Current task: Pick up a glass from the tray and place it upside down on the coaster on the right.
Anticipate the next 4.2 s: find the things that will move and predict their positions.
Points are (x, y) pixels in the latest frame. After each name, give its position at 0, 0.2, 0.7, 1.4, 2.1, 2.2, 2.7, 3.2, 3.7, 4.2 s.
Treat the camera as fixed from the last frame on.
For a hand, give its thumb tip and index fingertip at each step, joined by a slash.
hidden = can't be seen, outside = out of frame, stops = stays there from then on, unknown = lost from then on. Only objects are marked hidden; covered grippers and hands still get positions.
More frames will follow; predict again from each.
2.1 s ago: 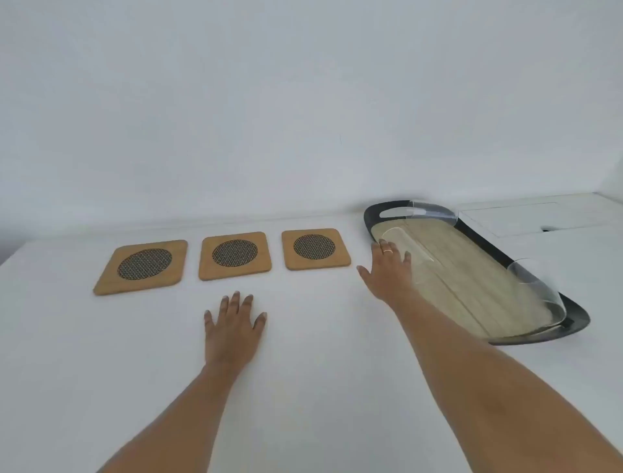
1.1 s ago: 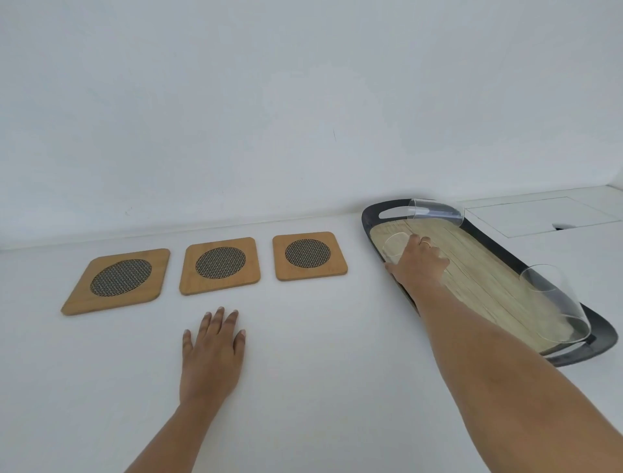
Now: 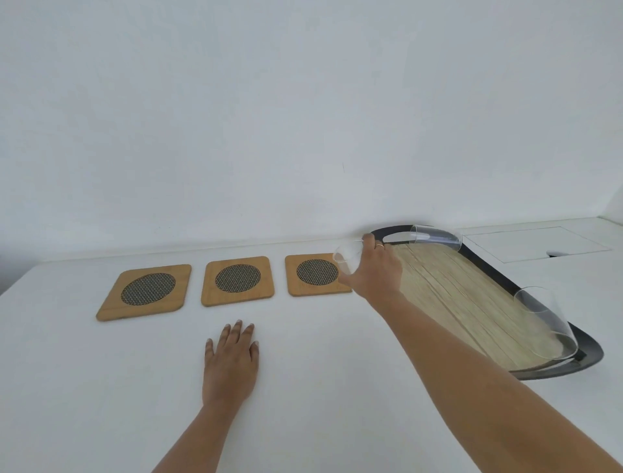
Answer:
clear drinking glass: (354, 261) (336, 267) (307, 276) (305, 241) (309, 248) (307, 250) (314, 246) (316, 251) stops
left hand: (253, 339)/(249, 317) (252, 338)/(249, 317) (252, 338)/(249, 317) (253, 337)/(249, 317) (256, 335)/(247, 316) (258, 329)/(244, 309) (259, 317)/(242, 297) stops
right hand: (340, 269)/(367, 239) (327, 272)/(349, 242) (312, 256)/(331, 271) (301, 240)/(299, 251) (287, 250)/(311, 244) (287, 252)/(311, 242) (297, 247)/(324, 230) (303, 252)/(328, 230) (307, 279)/(326, 259) (308, 277)/(329, 258)

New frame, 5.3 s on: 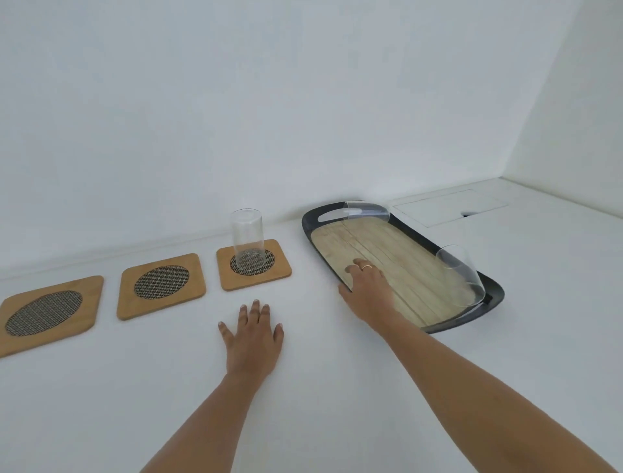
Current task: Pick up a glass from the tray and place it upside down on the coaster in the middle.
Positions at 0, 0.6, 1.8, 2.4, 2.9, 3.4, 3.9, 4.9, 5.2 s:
clear drinking glass: (461, 274) (460, 272) (439, 281) (384, 239) (297, 241) (231, 268) (198, 271) (181, 259) (175, 256)
left hand: (277, 321)/(263, 300) (285, 320)/(272, 298) (284, 320)/(272, 299) (270, 328)/(259, 305) (199, 349)/(189, 325) (159, 363)/(148, 339) (132, 371)/(120, 347) (107, 359)/(78, 338) (109, 355)/(81, 336)
right hand: (341, 281)/(349, 267) (446, 281)/(453, 258) (423, 286)/(432, 257) (370, 264)/(393, 229) (284, 266)/(298, 219) (216, 268)/(252, 234) (182, 253)/(220, 265) (148, 285)/(190, 257) (143, 270)/(184, 252)

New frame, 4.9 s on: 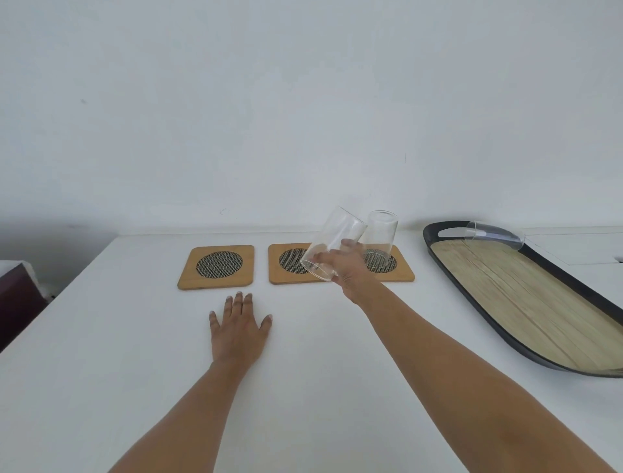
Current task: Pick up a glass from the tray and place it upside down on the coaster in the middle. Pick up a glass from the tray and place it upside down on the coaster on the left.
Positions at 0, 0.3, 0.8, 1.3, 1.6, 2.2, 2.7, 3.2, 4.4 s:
clear drinking glass: (334, 243) (326, 240) (306, 235) (303, 239) stops
left hand: (267, 311)/(246, 289) (267, 308)/(247, 289) (268, 309)/(248, 289) (268, 309)/(248, 290) (269, 309)/(248, 290) (269, 309)/(248, 290) (269, 309)/(248, 290) (269, 310)/(248, 291) (414, 311)/(400, 291)
right hand: (310, 258)/(336, 243) (304, 246)/(329, 239) (290, 239)/(316, 227) (288, 248)/(314, 231) (293, 265)/(314, 247) (290, 263)/(311, 246) (289, 263)/(312, 247) (298, 280)/(318, 259) (456, 273)/(462, 263)

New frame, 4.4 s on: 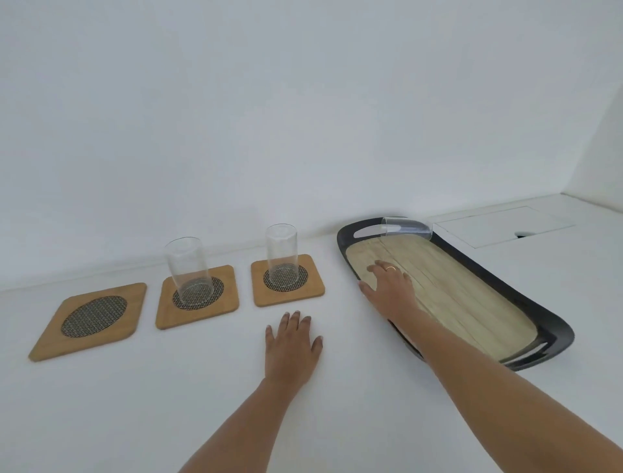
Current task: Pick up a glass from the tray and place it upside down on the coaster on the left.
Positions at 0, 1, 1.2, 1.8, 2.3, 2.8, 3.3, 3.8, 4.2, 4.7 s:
clear drinking glass: (406, 229) (407, 227) (408, 228) (409, 231) (413, 239) (432, 260) (432, 287) (435, 302) (436, 311) (430, 281)
left hand: (318, 332)/(306, 311) (341, 314)/(325, 295) (341, 315)/(325, 294) (341, 316)/(324, 294) (342, 314)/(325, 295) (334, 318)/(323, 298) (325, 339)/(314, 315) (309, 362)/(301, 333) (298, 376)/(292, 344) (297, 380)/(289, 348)
right hand: (361, 281)/(369, 268) (389, 238)/(405, 218) (392, 238)/(405, 227) (386, 236)/(401, 227) (387, 238)/(404, 223) (396, 252)/(410, 249) (402, 276)/(412, 282) (409, 298)/(445, 275) (404, 320)/(461, 302) (414, 299)/(451, 271)

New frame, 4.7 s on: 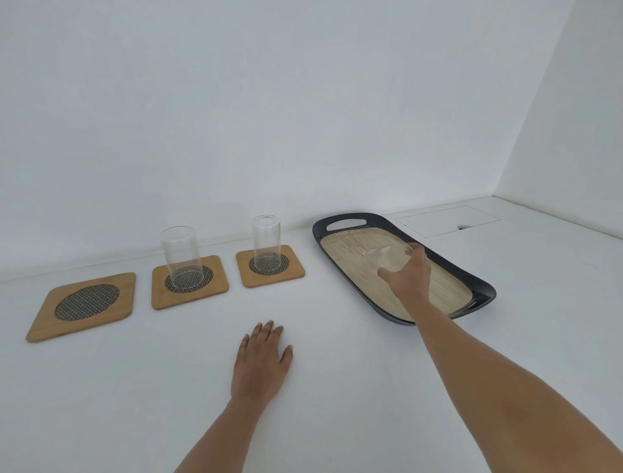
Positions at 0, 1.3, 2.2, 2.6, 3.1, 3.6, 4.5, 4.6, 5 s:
clear drinking glass: (391, 258) (170, 299) (109, 292) (95, 280) (64, 274) (65, 273) (74, 277) stops
left hand: (288, 339)/(279, 317) (57, 396)/(37, 378) (48, 388)/(29, 371) (36, 373)/(15, 360) (37, 369)/(15, 355) stops
right hand: (379, 270)/(407, 247) (162, 271)/(160, 285) (113, 275)/(109, 289) (103, 262)/(120, 276) (65, 264)/(87, 252) (51, 271)/(80, 230) (66, 302)/(101, 265) stops

